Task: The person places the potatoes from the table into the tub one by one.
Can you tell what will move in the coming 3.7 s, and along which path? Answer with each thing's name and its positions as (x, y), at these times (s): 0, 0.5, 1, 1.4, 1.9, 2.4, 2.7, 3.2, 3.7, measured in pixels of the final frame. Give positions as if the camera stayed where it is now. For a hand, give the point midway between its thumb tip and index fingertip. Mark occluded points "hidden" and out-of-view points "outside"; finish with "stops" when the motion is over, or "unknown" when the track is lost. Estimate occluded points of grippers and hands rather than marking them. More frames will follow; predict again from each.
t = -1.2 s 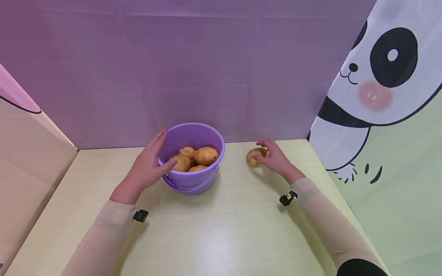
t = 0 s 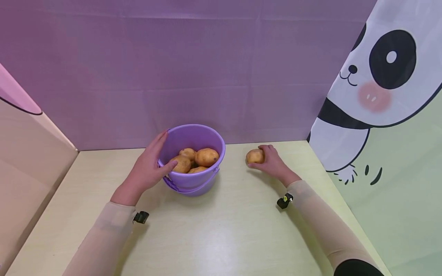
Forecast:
yellow-brown potato: (256, 157) (255, 157) (255, 156) (255, 156) (254, 152) (251, 148) (248, 144) (244, 139) (239, 137)
right hand: (247, 156) (246, 156) (246, 155) (246, 154) (245, 152) (242, 148) (240, 145) (235, 140) (230, 138)

